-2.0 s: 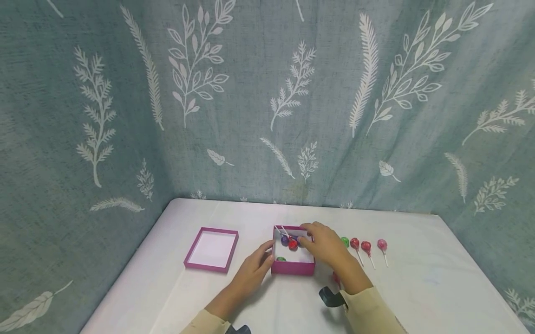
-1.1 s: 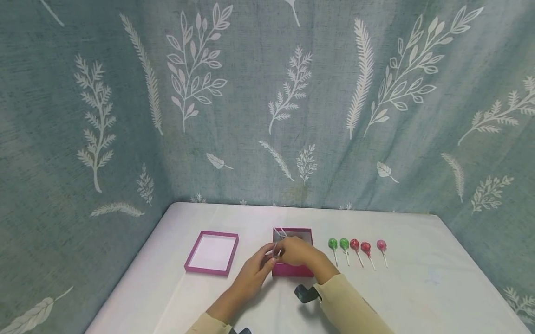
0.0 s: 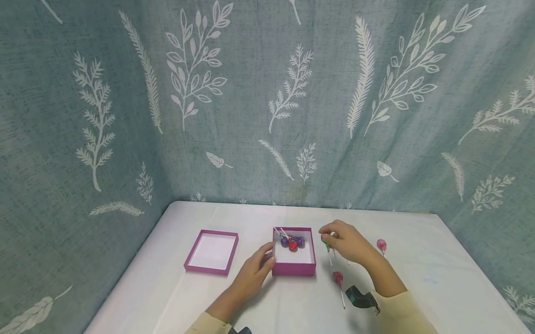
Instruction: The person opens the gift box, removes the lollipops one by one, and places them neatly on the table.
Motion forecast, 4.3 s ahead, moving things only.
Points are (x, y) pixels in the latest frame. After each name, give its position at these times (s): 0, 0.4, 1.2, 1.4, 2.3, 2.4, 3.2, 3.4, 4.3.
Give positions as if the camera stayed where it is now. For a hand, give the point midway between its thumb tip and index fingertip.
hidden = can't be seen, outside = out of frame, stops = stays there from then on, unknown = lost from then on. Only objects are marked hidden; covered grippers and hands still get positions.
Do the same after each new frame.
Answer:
green lollipop: (326, 243) (344, 256) (350, 274) (349, 276) hidden hidden hidden (350, 274) (350, 274)
pink lollipop: (339, 279) (339, 279) (339, 279) (339, 279) (337, 278) (337, 278) (328, 260) (319, 250) (286, 245)
right hand: (313, 235) (330, 249) (337, 264) (337, 266) (326, 275) (326, 276) (316, 260) (306, 250) (276, 246)

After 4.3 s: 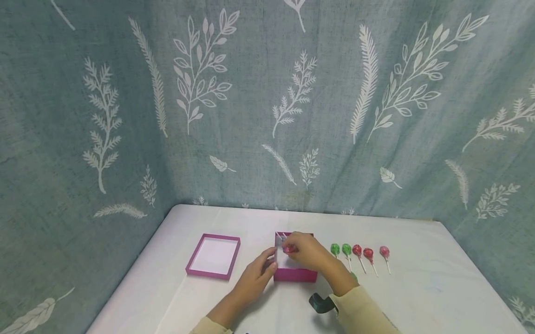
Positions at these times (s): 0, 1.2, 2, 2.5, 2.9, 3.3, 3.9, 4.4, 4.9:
pink lollipop: (288, 250) (280, 249) (280, 255) (280, 255) (280, 255) (279, 254) hidden hidden (281, 245)
right hand: (279, 250) (273, 253) (292, 240) (285, 252) (279, 248) (271, 253) (274, 255) (273, 251) (272, 247)

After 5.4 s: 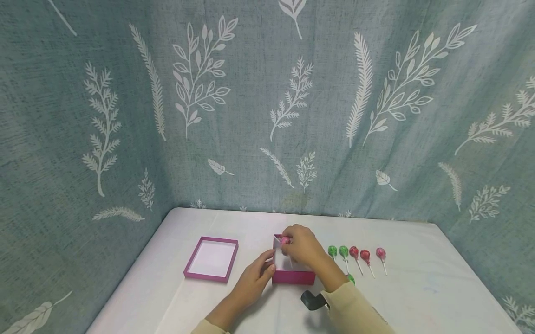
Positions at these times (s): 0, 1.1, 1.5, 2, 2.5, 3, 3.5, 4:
pink lollipop: (285, 240) (309, 243) (320, 245) (334, 247) (338, 249) (335, 256) (321, 265) (321, 266)
right hand: (275, 242) (297, 242) (309, 243) (324, 245) (327, 247) (324, 253) (320, 259) (317, 265)

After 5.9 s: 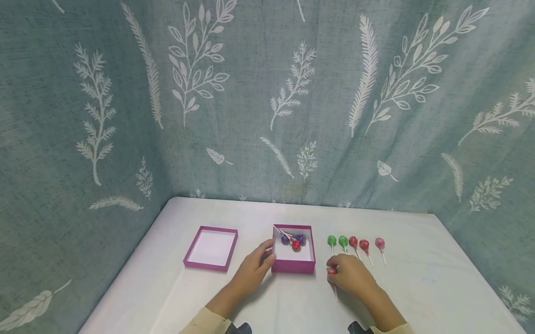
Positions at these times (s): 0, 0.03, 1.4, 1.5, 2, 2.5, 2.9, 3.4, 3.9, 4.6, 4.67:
red lollipop: (296, 245) (296, 245) (296, 245) (296, 245) (296, 245) (294, 245) (295, 244) (299, 241) (304, 237) (330, 236) (332, 234)
right hand: (320, 271) (321, 272) (342, 271) (341, 270) (297, 243) (290, 245) (291, 244) (295, 248) (295, 240) (318, 233) (320, 233)

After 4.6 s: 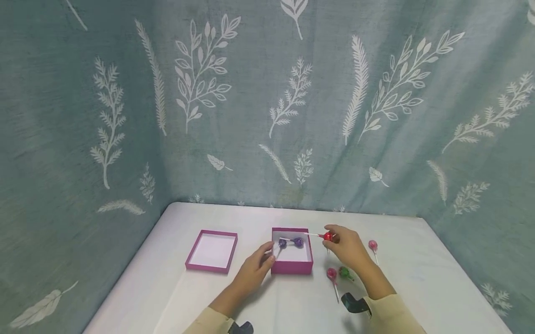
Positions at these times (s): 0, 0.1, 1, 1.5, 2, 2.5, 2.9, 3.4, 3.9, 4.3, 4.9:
red lollipop: (327, 237) (328, 235) (350, 236) (363, 246) (354, 266) (358, 271) (358, 273) (362, 275) stops
purple lollipop: (298, 242) (298, 242) (298, 242) (298, 242) (298, 242) (298, 242) (298, 242) (298, 242) (299, 243) (298, 243) (290, 251)
right hand: (316, 235) (317, 234) (339, 233) (353, 243) (342, 266) (346, 269) (345, 267) (324, 244) (292, 239) (291, 242) (289, 247)

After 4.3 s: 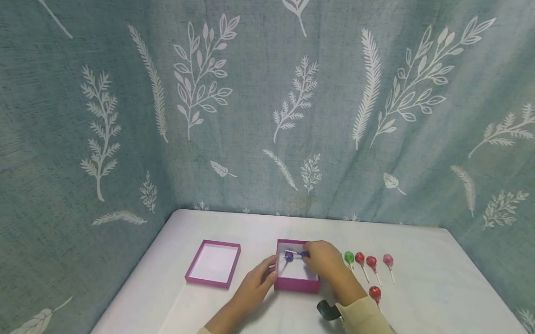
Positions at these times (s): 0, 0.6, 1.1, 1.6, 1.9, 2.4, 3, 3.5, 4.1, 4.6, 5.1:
purple lollipop: (305, 255) (296, 263) (293, 262) (292, 261) (292, 260) (295, 253) (302, 269) hidden hidden (305, 251) (327, 252)
right hand: (296, 254) (294, 259) (287, 263) (287, 263) (285, 261) (287, 255) (287, 255) (285, 258) (286, 253) (293, 252) (313, 254)

